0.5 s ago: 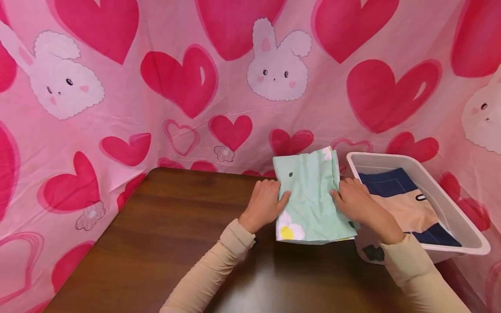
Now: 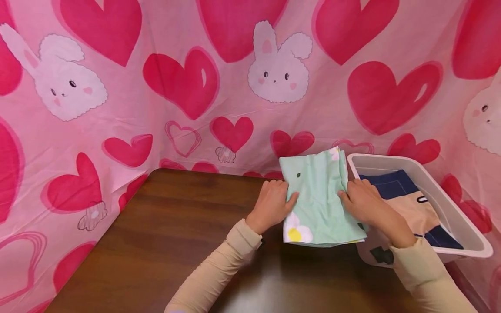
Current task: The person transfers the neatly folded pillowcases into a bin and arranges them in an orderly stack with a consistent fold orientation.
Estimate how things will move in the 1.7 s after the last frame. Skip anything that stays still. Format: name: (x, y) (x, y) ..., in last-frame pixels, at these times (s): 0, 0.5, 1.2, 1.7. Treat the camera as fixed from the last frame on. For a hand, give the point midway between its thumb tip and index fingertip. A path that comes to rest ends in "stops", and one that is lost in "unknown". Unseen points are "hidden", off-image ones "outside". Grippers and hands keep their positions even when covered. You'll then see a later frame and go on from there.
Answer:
folded mint green floral pillowcase: (319, 197) (328, 198) (338, 195) hidden
left hand: (293, 196) (302, 197) (311, 193) unknown
right hand: (345, 197) (356, 195) (368, 194) unknown

